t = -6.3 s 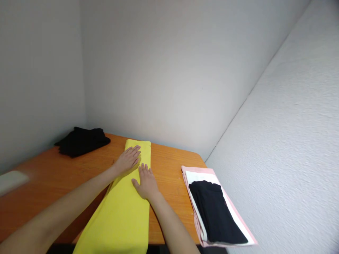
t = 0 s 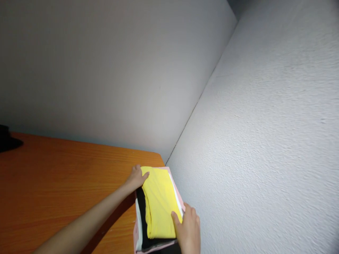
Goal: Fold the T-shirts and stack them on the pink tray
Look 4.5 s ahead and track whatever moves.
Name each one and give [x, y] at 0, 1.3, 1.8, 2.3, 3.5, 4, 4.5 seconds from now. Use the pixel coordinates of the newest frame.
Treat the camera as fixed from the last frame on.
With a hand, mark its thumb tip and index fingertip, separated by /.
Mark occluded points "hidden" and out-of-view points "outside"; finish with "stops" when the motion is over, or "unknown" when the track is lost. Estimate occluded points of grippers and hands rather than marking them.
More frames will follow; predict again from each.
black T-shirt with white logo: [7, 140] [7, 140] outside outside [20, 201] outside [34, 204]
left hand: [148, 172]/[142, 167] [70, 166]/[79, 160] outside outside/[37, 229] unknown

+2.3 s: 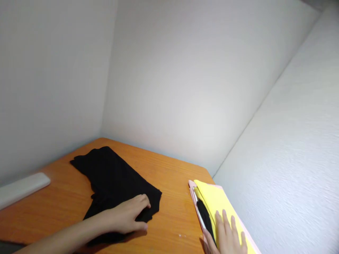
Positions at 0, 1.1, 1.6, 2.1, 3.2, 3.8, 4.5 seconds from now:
black T-shirt with white logo: [114, 185] [131, 189] [114, 235] [135, 192] [135, 195] [134, 200] [134, 206]
left hand: [146, 231]/[151, 212] [104, 150]/[106, 149] unknown
right hand: [206, 229]/[214, 214] [209, 199]/[207, 192] unknown

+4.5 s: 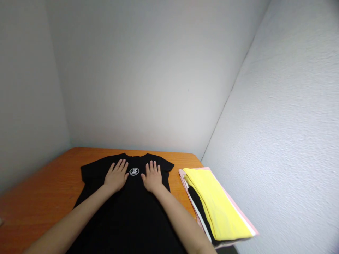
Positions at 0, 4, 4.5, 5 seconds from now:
black T-shirt with white logo: [129, 208] [109, 212] [109, 214] [132, 201]
right hand: [142, 174]/[148, 164] [107, 156]/[107, 157] [123, 184]/[128, 172] [134, 175]/[138, 165]

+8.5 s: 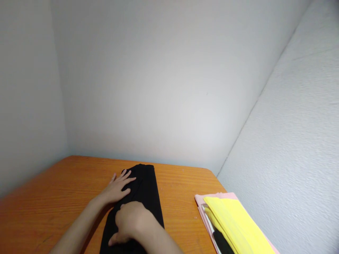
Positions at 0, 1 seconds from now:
black T-shirt with white logo: [139, 208] [134, 243]
left hand: [129, 190]/[135, 179] [136, 187]/[137, 176]
right hand: [111, 249]/[120, 227] outside

